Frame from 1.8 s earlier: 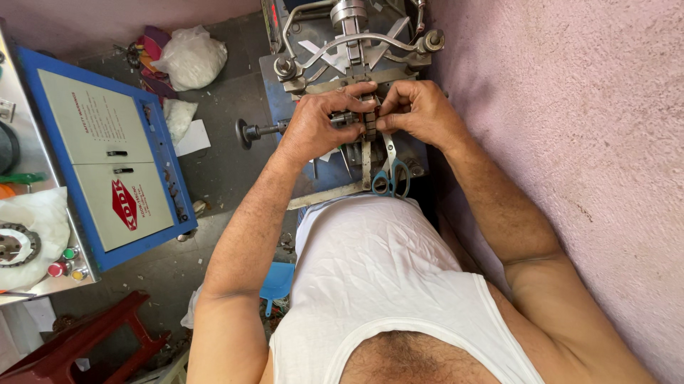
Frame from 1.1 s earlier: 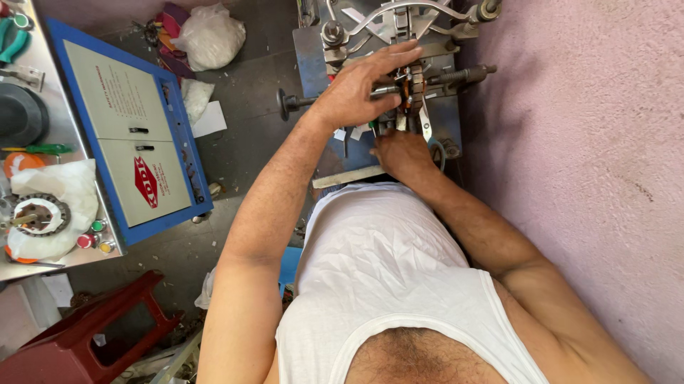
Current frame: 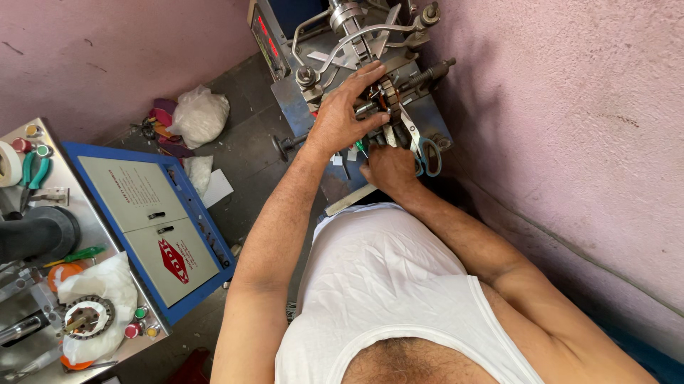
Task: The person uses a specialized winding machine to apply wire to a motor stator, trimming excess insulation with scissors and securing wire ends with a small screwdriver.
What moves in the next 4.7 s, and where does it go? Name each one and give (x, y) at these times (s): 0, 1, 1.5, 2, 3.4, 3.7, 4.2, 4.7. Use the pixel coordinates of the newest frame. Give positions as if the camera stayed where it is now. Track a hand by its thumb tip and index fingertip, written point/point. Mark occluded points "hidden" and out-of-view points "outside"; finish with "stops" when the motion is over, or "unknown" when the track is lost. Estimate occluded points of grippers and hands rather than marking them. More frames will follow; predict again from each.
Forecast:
green-handled screwdriver: (362, 149) (431, 101) hidden hidden hidden (443, 88) (423, 87) (438, 81)
left hand: (388, 121)/(386, 65) (393, 109)/(390, 60) (392, 112)/(390, 62) (391, 112)/(391, 64) (387, 110)/(388, 64) (389, 104)/(387, 62) stops
right hand: (367, 163)/(376, 158) (416, 111)/(411, 104) (415, 103)/(409, 95) (408, 106)/(412, 97) (407, 105)/(415, 98) (417, 93)/(419, 85) (400, 92)/(397, 84) (409, 91)/(409, 70)

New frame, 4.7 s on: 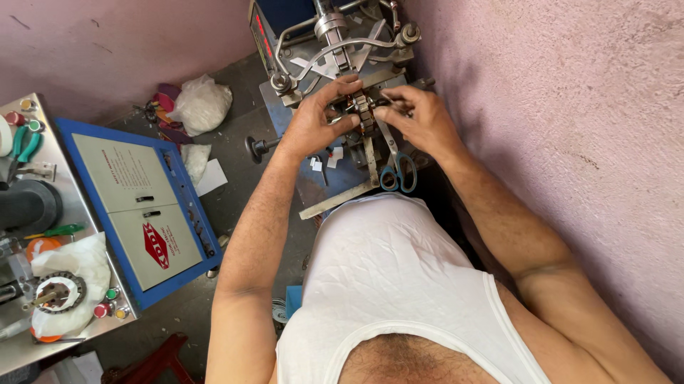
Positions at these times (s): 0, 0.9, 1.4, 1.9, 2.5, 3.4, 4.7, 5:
green-handled screwdriver: (402, 108) (425, 142) (397, 143) (408, 128) (373, 149) (423, 123) (422, 98) (426, 120)
left hand: (358, 123)/(362, 82) (357, 131)/(376, 109) (357, 134)/(373, 109) (353, 134)/(374, 102) (355, 133)/(375, 96) (360, 131)/(354, 78) (363, 129)/(361, 86) (364, 130)/(360, 86)
right hand: (381, 113)/(383, 92) (395, 136)/(395, 125) (379, 133)/(385, 128) (381, 123)/(387, 116) (362, 136)/(361, 132) (394, 122)/(404, 116) (388, 112)/(402, 99) (390, 120)/(406, 118)

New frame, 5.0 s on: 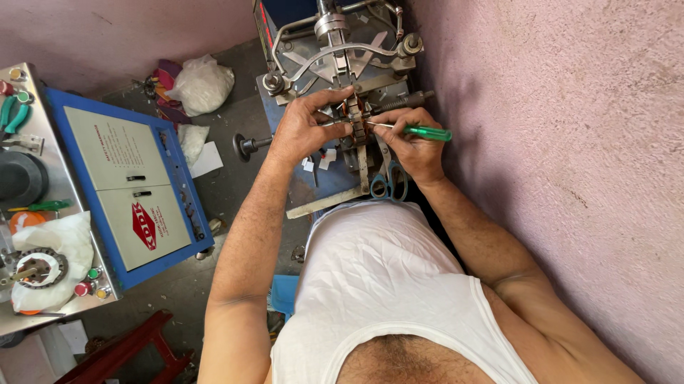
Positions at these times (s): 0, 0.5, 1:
green-handled screwdriver: (415, 130) (405, 122) (337, 163)
copper-wound motor stator: (357, 119) (358, 119) (373, 109)
left hand: (352, 134)/(353, 89) (353, 134)/(353, 91) (316, 168)/(305, 169)
right hand: (380, 127)/(395, 126) (370, 125)/(383, 123) (353, 184)/(346, 160)

